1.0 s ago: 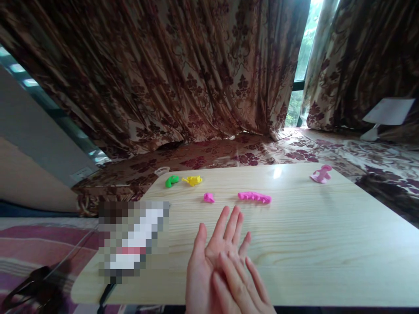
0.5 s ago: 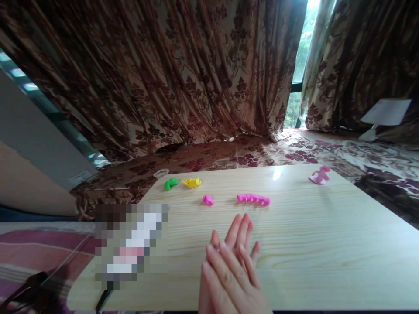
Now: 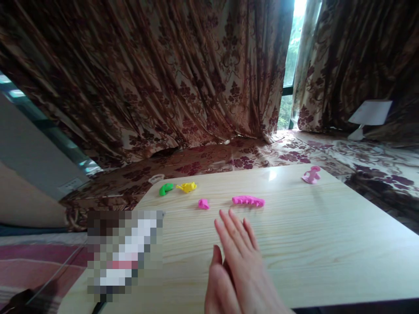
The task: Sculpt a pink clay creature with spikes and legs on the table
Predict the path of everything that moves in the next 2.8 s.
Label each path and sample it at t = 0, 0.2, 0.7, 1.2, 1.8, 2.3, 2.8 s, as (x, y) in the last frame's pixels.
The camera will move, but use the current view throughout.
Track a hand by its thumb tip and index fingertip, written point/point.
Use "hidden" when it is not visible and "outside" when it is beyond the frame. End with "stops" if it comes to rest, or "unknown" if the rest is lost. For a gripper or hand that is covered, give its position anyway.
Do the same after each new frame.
smooth pink clay piece: hidden (228, 286) hidden hidden hidden (249, 278) hidden
left hand: (213, 241)/(233, 219) (203, 235)/(228, 213) (209, 232)/(230, 212) unknown
right hand: (219, 268)/(214, 232) (225, 275)/(217, 242) (212, 284)/(193, 264) (210, 287)/(191, 263) (224, 265)/(221, 224) (252, 234)/(243, 214) (263, 273)/(244, 261)

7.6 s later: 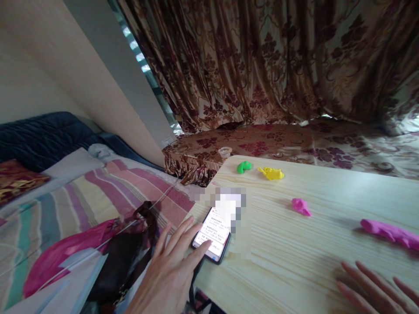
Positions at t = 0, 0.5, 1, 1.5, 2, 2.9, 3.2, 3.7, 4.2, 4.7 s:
left hand: (189, 260)/(211, 245) (276, 284)/(305, 272) (299, 283)/(312, 261) (299, 281)/(312, 263) (303, 277)/(311, 258) outside/(403, 313) outside outside outside outside/(343, 280)

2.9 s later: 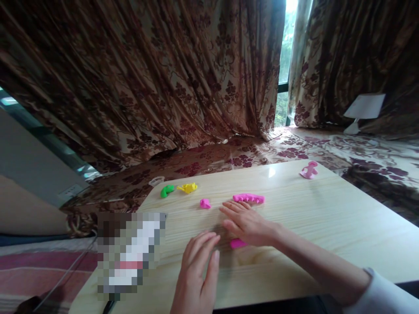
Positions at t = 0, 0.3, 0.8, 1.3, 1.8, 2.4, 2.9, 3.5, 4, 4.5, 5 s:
smooth pink clay piece: (239, 243) (240, 231) (251, 249) (252, 255) (251, 256) (249, 258) (248, 246) (248, 246) (250, 259) (253, 259) (257, 256)
left hand: (215, 256)/(220, 237) (233, 241)/(237, 229) (245, 252)/(249, 252) (200, 263)/(205, 249) (217, 272)/(210, 240) (218, 273)/(210, 241) (218, 273)/(212, 241) (218, 273)/(212, 241) (218, 274)/(213, 242) (227, 274)/(222, 242) (244, 258)/(251, 256)
right hand: (226, 225)/(220, 212) (253, 228)/(242, 220) (263, 253)/(247, 234) (250, 291)/(237, 257) (234, 274)/(234, 240) (239, 294)/(233, 256) (236, 281)/(233, 246) (235, 284)/(233, 246) (239, 302)/(234, 255) outside/(249, 271) (281, 266)/(265, 246)

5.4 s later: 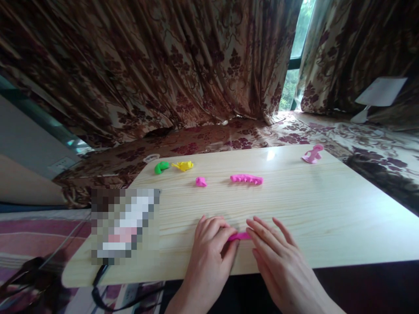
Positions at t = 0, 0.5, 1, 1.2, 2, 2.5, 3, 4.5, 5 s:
smooth pink clay piece: (245, 235) (242, 244) (240, 243) (240, 243) (242, 233) (250, 233) (251, 237) (246, 233) (248, 238)
left hand: (233, 239)/(240, 237) (209, 240)/(214, 225) (210, 243)/(214, 226) (209, 244)/(213, 227) (225, 236)/(232, 232) (232, 237)/(240, 236) (235, 239)/(243, 233) (230, 242)/(237, 236) (229, 245)/(234, 236)
right hand: (261, 252)/(244, 233) (246, 285)/(239, 245) (244, 288)/(238, 244) (245, 281)/(237, 245) (260, 233)/(257, 234) (278, 241)/(261, 224) (268, 253)/(261, 236) (252, 264)/(246, 237) (250, 267)/(242, 244)

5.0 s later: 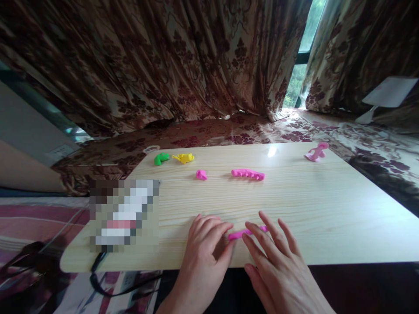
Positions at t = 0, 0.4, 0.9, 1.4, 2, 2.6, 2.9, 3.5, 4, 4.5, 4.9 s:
smooth pink clay piece: (248, 232) (246, 233) (245, 235) (243, 235) (247, 232) (248, 242) (246, 236) (242, 224) (242, 227) (239, 232) (244, 223)
left hand: (229, 238)/(234, 229) (204, 236)/(214, 225) (207, 235)/(216, 223) (210, 237)/(221, 225) (212, 241)/(224, 231) (207, 241)/(219, 233) (202, 241)/(215, 232) (233, 237)/(235, 229) (223, 235)/(231, 236) (227, 237)/(232, 229) (229, 231)/(237, 228)
right hand: (249, 260)/(242, 238) (229, 261)/(227, 235) (237, 271)/(228, 239) (247, 257)/(237, 225) (237, 261)/(232, 236) (229, 270)/(222, 242) (226, 268)/(221, 239) (264, 233)/(253, 213) (266, 241)/(250, 223) (240, 254)/(235, 229) (261, 227)/(250, 210)

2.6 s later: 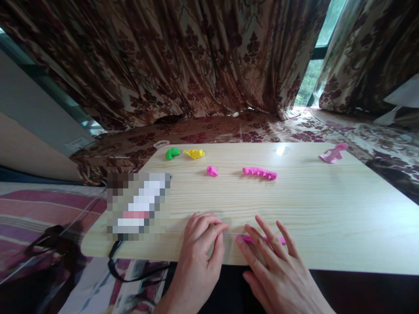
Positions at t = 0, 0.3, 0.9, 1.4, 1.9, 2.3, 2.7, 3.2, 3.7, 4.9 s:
smooth pink clay piece: (262, 240) (259, 234) (255, 222) (256, 225) (252, 229) (257, 221) (258, 226) (264, 228) (265, 227) (256, 245)
left hand: (220, 235)/(232, 229) (216, 236)/(228, 227) (246, 234)/(248, 227) (236, 232)/(244, 233) (240, 234)/(245, 226) (242, 227)/(250, 226) (235, 228)/(243, 228) (246, 233)/(256, 234) (247, 232)/(256, 230) (236, 234)/(244, 222)
right hand: (242, 266)/(235, 238) (239, 264)/(233, 235) (278, 232)/(266, 212) (281, 241)/(264, 221) (253, 251)/(247, 226) (275, 226)/(263, 208) (283, 231)/(277, 231) (280, 250)/(270, 227) (279, 242)/(272, 217) (275, 265)/(265, 238)

